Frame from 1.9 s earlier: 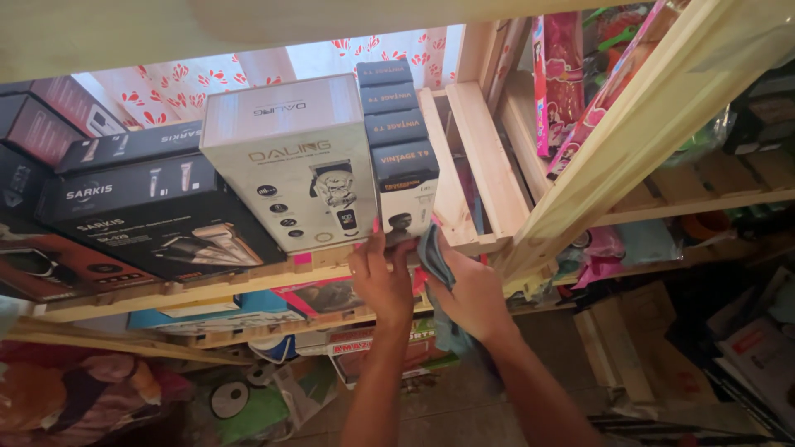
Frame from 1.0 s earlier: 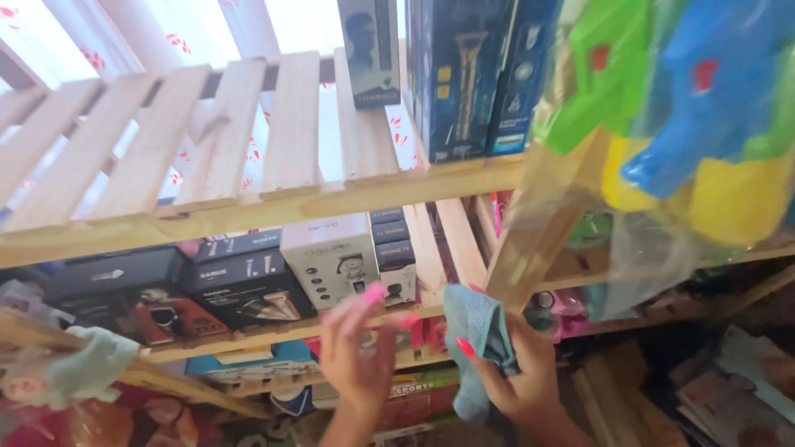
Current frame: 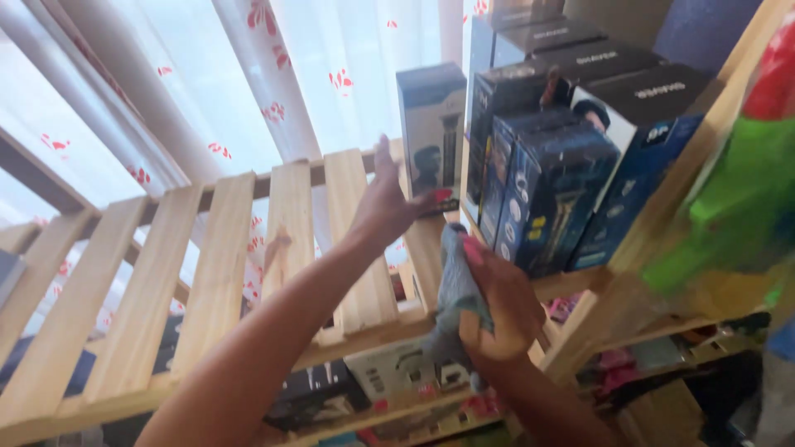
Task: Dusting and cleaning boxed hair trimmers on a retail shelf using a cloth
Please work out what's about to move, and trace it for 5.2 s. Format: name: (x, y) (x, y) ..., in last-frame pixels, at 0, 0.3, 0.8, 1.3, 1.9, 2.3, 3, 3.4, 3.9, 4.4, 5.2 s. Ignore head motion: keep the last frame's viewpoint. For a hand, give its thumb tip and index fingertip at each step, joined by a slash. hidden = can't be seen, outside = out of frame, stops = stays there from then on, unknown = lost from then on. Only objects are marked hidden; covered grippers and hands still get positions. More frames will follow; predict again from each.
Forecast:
blue-grey cleaning cloth: (457, 298) (454, 298) (514, 364) outside outside outside outside outside outside outside outside
white and black Vintage T9 trimmer box: (434, 139) (432, 155) (395, 263) (497, 413) outside outside outside outside outside outside outside
left hand: (440, 197)/(381, 130) (436, 200)/(412, 180) (406, 329)/(392, 297) outside/(474, 436) outside outside outside outside outside outside outside
right hand: (471, 283)/(467, 253) (464, 295)/(466, 253) (527, 372)/(543, 342) outside outside outside outside outside outside outside outside

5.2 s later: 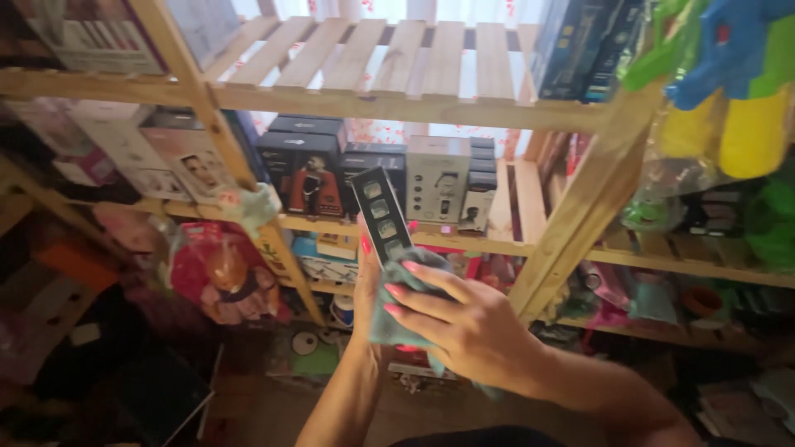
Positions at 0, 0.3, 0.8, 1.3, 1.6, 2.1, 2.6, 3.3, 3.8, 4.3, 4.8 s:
blue-grey cleaning cloth: (407, 304) (445, 288) (350, 206) (392, 278) (448, 269) (471, 322) (509, 306) (496, 289) (490, 262) (486, 266) (479, 259)
white and black Vintage T9 trimmer box: (385, 230) (368, 257) (305, 261) (314, 196) (336, 180) (395, 153) (490, 162) (485, 188) (492, 170) (488, 172) (483, 167)
left hand: (376, 243)/(384, 220) (379, 254)/(376, 236) (302, 222)/(341, 201) (353, 192)/(386, 204) (378, 184)/(395, 192) (429, 208)/(425, 186) (491, 242)/(469, 200) (487, 249)/(455, 221) (486, 232)/(462, 210) (476, 234)/(460, 212) (466, 235)/(454, 222)
right hand: (410, 322)/(390, 308) (426, 282)/(425, 253) (350, 243)/(306, 204) (353, 314)/(336, 295) (430, 304)/(412, 281) (437, 291)/(456, 264) (483, 279)/(498, 262) (483, 273)/(498, 256) (486, 255)/(490, 224) (481, 263)/(485, 232) (474, 258)/(483, 221)

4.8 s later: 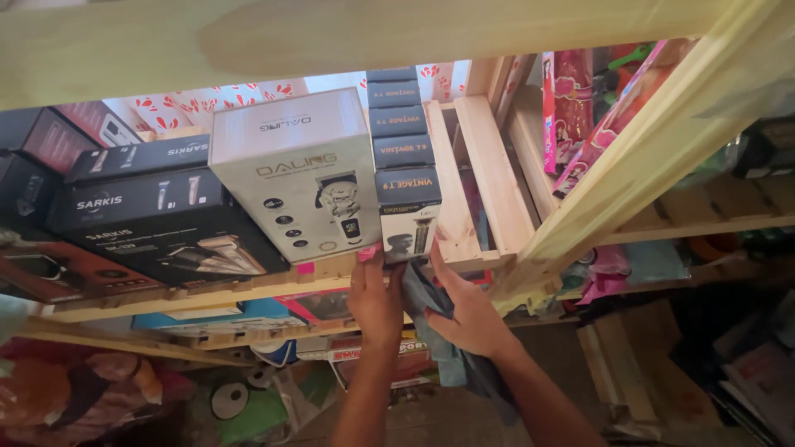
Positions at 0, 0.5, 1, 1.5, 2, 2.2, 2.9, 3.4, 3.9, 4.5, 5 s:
blue-grey cleaning cloth: (437, 320) (463, 328) outside outside (588, 77) (594, 68) outside hidden hidden hidden hidden
left hand: (406, 261)/(382, 248) (402, 281)/(376, 278) (584, 304)/(481, 236) unknown
right hand: (429, 316)/(430, 246) (458, 322)/(459, 256) outside unknown

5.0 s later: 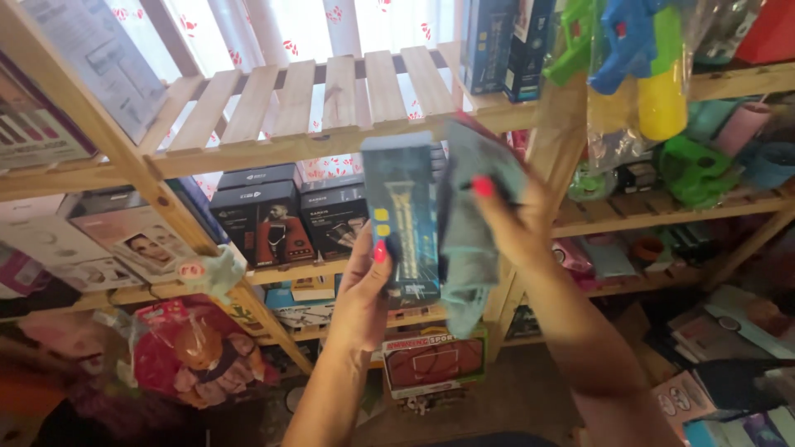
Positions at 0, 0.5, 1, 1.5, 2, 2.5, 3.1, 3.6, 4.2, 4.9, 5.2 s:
blue-grey cleaning cloth: (475, 223) (449, 309) (478, 317) (490, 305) (543, 248) (462, 299) (499, 329) (499, 223) (497, 305) (492, 191) (484, 282)
dark blue trimmer box: (402, 221) (394, 201) (437, 208) (440, 209) (448, 225) (434, 208) (456, 229) (446, 236) (456, 219) (461, 235) (468, 204)
left hand: (381, 248)/(380, 213) (384, 233)/(382, 209) (410, 227)/(452, 208) (410, 218)/(463, 226) (413, 228)/(458, 227) (404, 219)/(449, 215) (440, 247)/(430, 206) (425, 238)/(433, 219) (430, 237)/(426, 214) (453, 239)/(452, 201) (452, 228)/(455, 198)
right hand: (462, 188)/(471, 145) (436, 304)/(440, 265) (468, 275)/(484, 255) (460, 311)/(448, 309) (538, 209)/(531, 200) (452, 306)/(448, 270) (488, 281)/(499, 282) (488, 219)/(487, 176) (486, 280)/(499, 273) (470, 226)/(488, 172) (480, 301)/(471, 265)

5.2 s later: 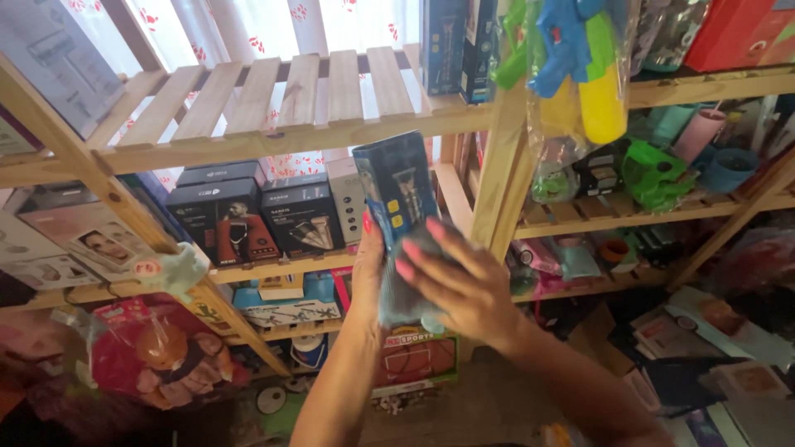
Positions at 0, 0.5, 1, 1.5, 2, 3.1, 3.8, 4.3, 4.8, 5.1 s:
blue-grey cleaning cloth: (412, 283) (492, 254) (488, 298) (463, 262) (451, 253) (452, 262) (469, 174) (438, 112) stops
dark blue trimmer box: (397, 205) (414, 204) (454, 225) (448, 220) (438, 221) (432, 204) stops
left hand: (384, 228)/(390, 198) (389, 211)/(411, 198) (454, 249)/(429, 207) (442, 240)/(424, 218) (434, 236)/(421, 225) (420, 251)/(419, 249) (430, 133)/(414, 114) (439, 70)/(406, 31) (443, 83)/(417, 49) (442, 92)/(423, 65)
right hand: (409, 301)/(399, 266) (467, 285)/(453, 284) (451, 276)/(461, 259) (447, 248)/(460, 234) (441, 238)/(451, 237) (451, 252)/(461, 243) (467, 164)/(467, 154) (447, 103)/(443, 86) stops

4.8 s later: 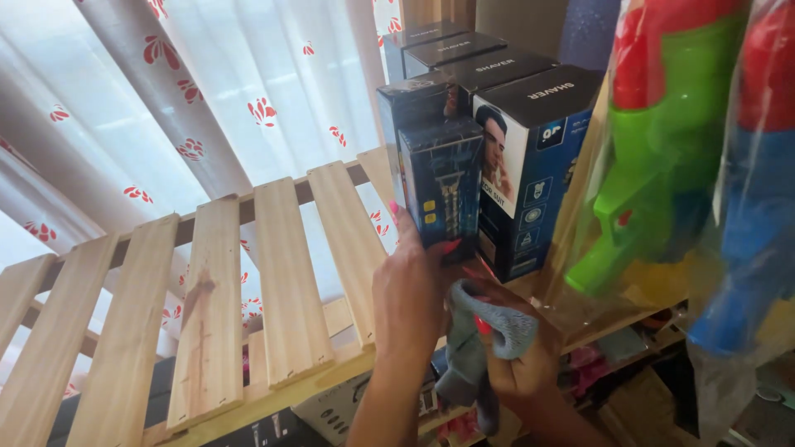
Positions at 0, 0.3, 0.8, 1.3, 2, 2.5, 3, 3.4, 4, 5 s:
blue-grey cleaning cloth: (478, 341) (479, 337) (484, 350) (522, 419) hidden hidden hidden outside outside outside
dark blue trimmer box: (445, 189) (448, 190) (449, 200) (413, 270) outside outside outside outside outside outside
left hand: (453, 254)/(395, 203) (450, 262)/(408, 221) (461, 259)/(415, 240) (452, 353)/(408, 301) outside outside outside outside outside outside
right hand: (481, 320)/(479, 295) (481, 312)/(478, 287) (487, 321)/(478, 278) (521, 381)/(513, 351) unknown

